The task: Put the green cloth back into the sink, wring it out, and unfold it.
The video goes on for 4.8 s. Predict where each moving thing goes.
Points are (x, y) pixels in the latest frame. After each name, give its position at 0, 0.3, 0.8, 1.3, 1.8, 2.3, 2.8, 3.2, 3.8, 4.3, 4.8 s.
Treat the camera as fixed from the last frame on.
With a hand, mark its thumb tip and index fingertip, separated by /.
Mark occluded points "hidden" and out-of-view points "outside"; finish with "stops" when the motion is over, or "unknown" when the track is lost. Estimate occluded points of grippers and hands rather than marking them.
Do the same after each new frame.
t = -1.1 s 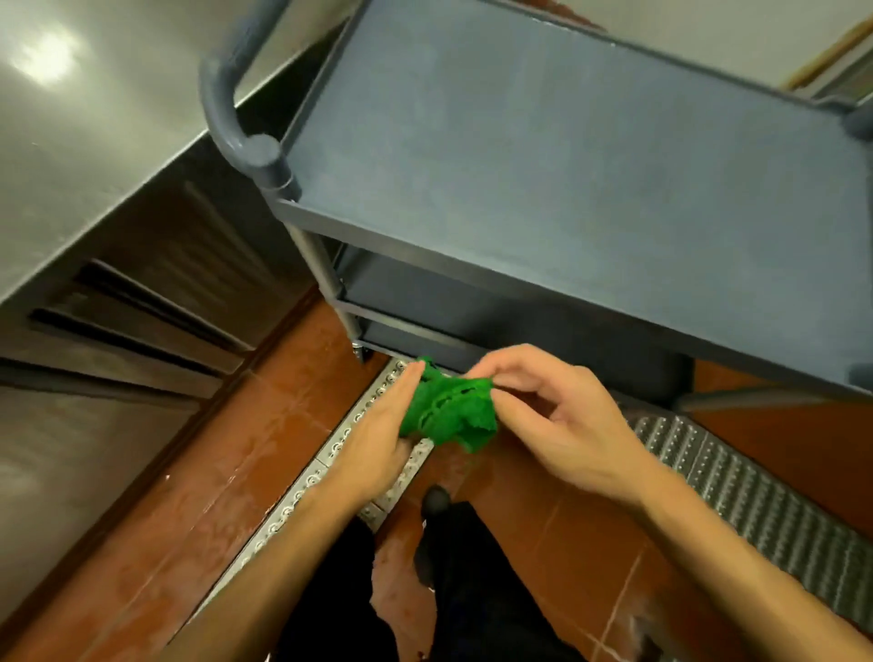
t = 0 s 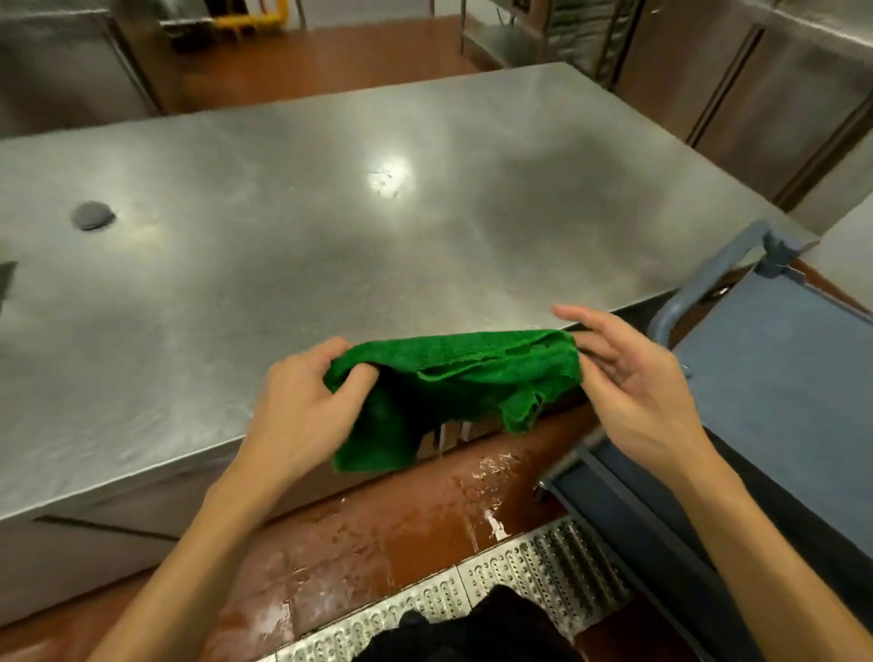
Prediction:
green cloth: (450, 382) (275, 370) outside outside outside outside outside outside outside outside outside
left hand: (364, 366)/(364, 382) (169, 352)/(188, 389) outside outside outside outside outside outside outside outside outside
right hand: (567, 360)/(550, 314) (365, 296)/(336, 279) (62, 278)/(14, 266) outside outside outside outside outside outside outside outside

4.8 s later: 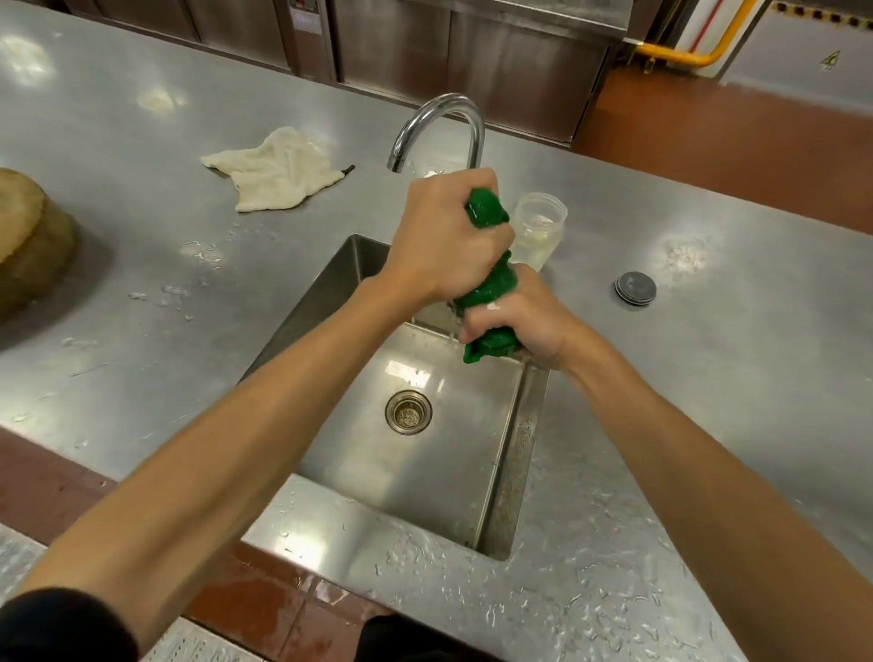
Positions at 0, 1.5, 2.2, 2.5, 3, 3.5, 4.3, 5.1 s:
green cloth: (490, 280) (443, 432) outside outside outside (83, 405) outside (107, 395)
left hand: (499, 227)/(480, 230) (420, 429)/(410, 355) (38, 592)/(101, 474) outside outside outside/(4, 308) outside outside/(24, 426)
right hand: (461, 341)/(473, 321) (504, 376)/(529, 383) outside/(24, 477) outside (130, 427)/(118, 429) (144, 385)/(143, 370) (27, 324)/(68, 306) (116, 509)/(136, 479)

